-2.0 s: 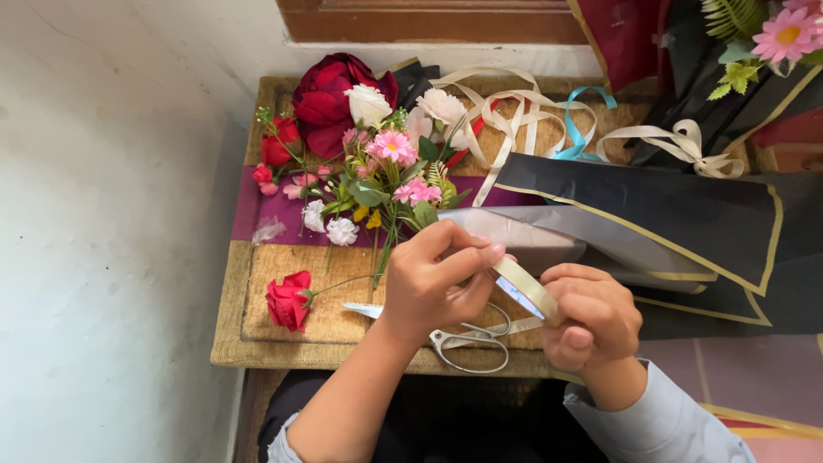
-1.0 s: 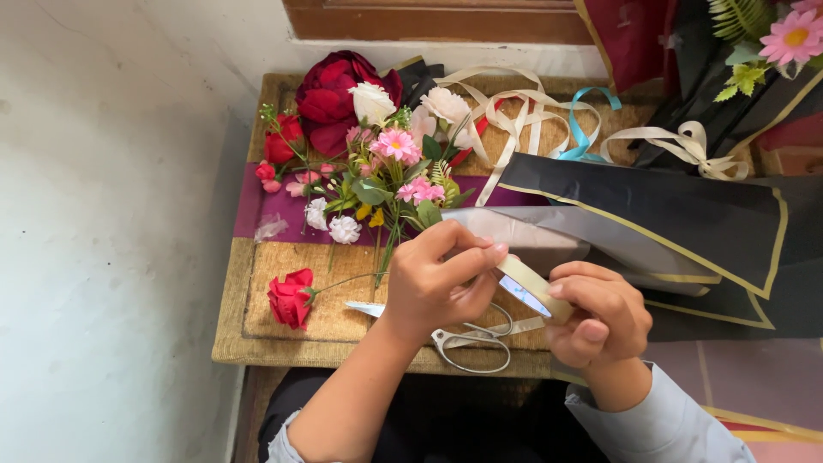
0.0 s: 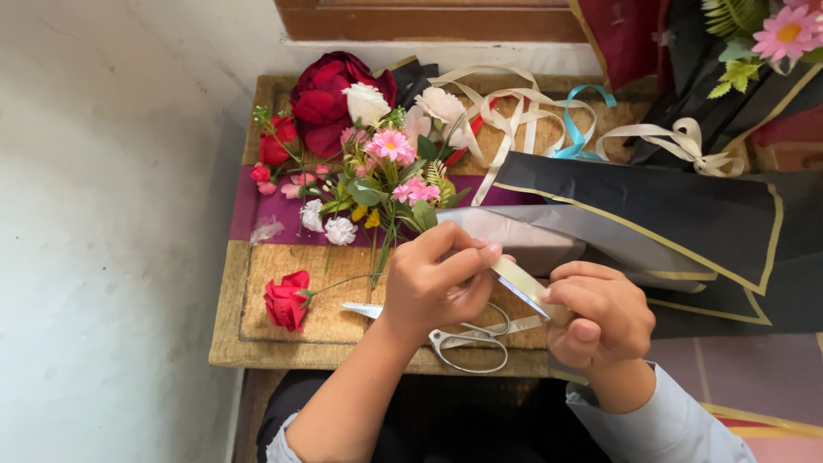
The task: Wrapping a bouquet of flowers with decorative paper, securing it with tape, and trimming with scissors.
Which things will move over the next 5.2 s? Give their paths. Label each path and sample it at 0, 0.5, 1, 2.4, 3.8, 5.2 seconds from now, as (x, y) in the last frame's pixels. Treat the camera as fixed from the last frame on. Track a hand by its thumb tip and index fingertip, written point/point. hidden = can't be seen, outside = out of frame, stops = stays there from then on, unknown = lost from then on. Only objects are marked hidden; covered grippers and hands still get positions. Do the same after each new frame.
roll of clear tape: (529, 288) (522, 286) (519, 286) (467, 276) (491, 303) (494, 314)
left hand: (479, 252)/(495, 260) (484, 246)/(500, 257) (485, 247)/(498, 258) (461, 227)/(480, 230) (467, 266)/(476, 250) (481, 286)/(490, 250)
right hand: (591, 331)/(545, 296) (576, 345)/(540, 302) (569, 345)/(542, 308) (497, 267)/(495, 269) (516, 260)/(516, 265) (513, 260)/(517, 261)

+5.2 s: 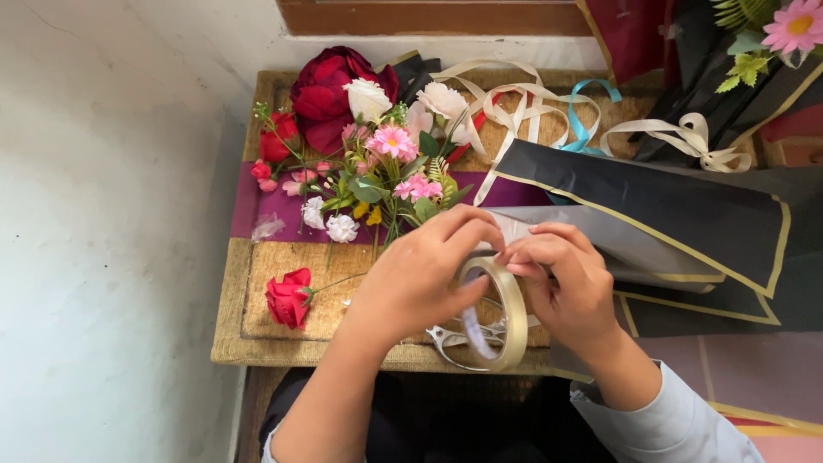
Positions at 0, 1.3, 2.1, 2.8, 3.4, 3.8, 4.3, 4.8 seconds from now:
roll of clear tape: (494, 314) (494, 319) (435, 347) (420, 359) (422, 355) (428, 327) (434, 327) (434, 329)
silver scissors: (438, 331) (438, 331) (438, 331) (431, 325) (617, 308) (587, 309) (573, 308) (568, 308)
left hand: (481, 285)/(490, 249) (512, 314)/(497, 275) (446, 330)/(443, 313) (422, 307)/(424, 290) (420, 329)/(426, 297) (433, 313)/(431, 289) (440, 314)/(435, 289) (440, 317)/(438, 291)
right hand: (513, 259)/(517, 260) (510, 260)/(516, 257) (493, 265)/(499, 264) (479, 349)/(479, 316) (675, 355)/(675, 317) (640, 364)/(638, 314) (629, 361)/(625, 326) (624, 359)/(618, 332)

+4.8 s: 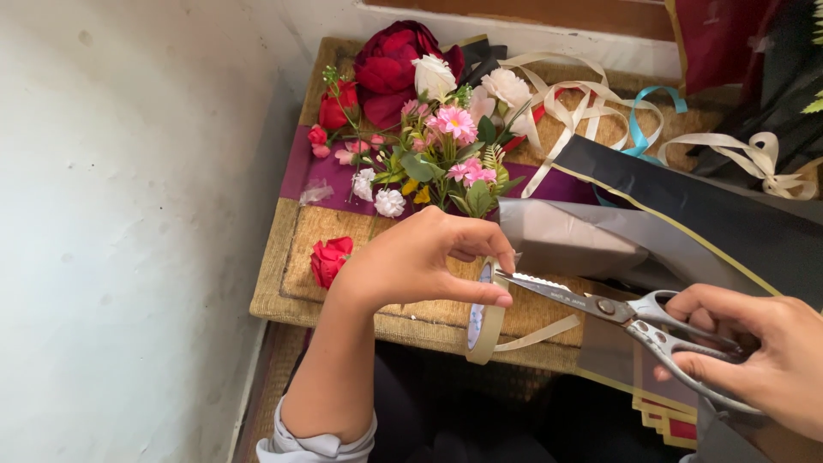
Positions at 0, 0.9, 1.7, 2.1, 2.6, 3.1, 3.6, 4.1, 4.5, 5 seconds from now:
roll of clear tape: (486, 315) (431, 278) (418, 261) stops
silver scissors: (626, 314) (548, 290) (480, 262) (514, 277) stops
black and gray gold-edged paper bouquet wrap: (669, 240) (669, 240) (669, 240) (669, 240) (669, 240) (684, 237) (684, 240) (696, 231) stops
left hand: (503, 302)/(501, 277) (445, 275)/(446, 228) (477, 243)/(495, 220) (532, 291)/(544, 269) (550, 292)/(560, 279) (577, 263)/(606, 245) (563, 239)/(598, 210) (569, 239)/(631, 215) (579, 250)/(617, 226) (576, 258)/(612, 233)
right hand: (668, 375)/(665, 347) (583, 326)/(595, 327) (490, 295)/(514, 284) (536, 296)/(531, 291) (574, 276)/(577, 271) (666, 220)/(704, 168) (675, 205)/(682, 181) (691, 242)/(698, 207) (675, 230)/(695, 178) (631, 237)/(644, 186)

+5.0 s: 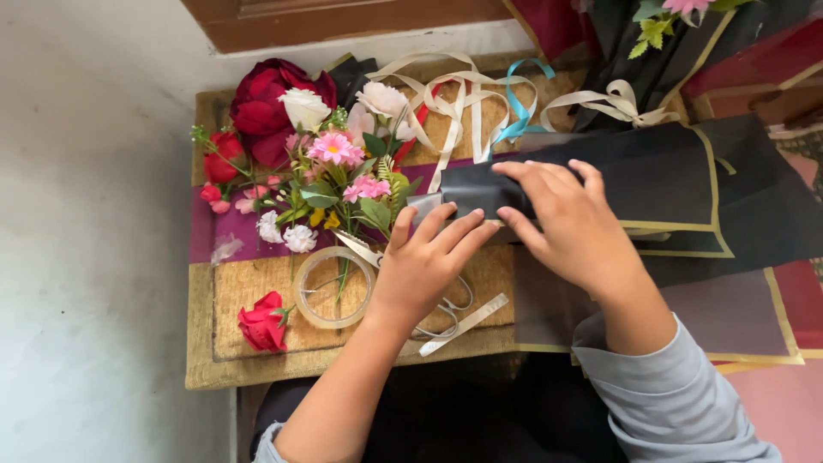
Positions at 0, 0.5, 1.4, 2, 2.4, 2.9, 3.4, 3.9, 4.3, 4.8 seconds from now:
black and gray gold-edged paper bouquet wrap: (579, 190) (583, 200) (572, 194) (559, 182) (562, 187) (567, 198) (563, 186) (566, 194) (604, 86) (521, 89)
left hand: (467, 246)/(489, 216) (464, 224)/(487, 197) (417, 248)/(416, 177) (435, 246)/(429, 177) (467, 218)/(463, 170) (469, 222)/(469, 180) (470, 233)/(466, 195) (456, 232)/(465, 204) (468, 229)/(444, 191) (464, 220)/(427, 185)
right hand: (506, 214)/(501, 166) (514, 214)/(513, 168) (482, 226)/(472, 181) (487, 228)/(476, 177) (493, 211)/(479, 170) (486, 212)/(481, 164) (475, 227)/(470, 176) (484, 226)/(465, 172) (476, 211)/(452, 178) (506, 171)/(636, 170)

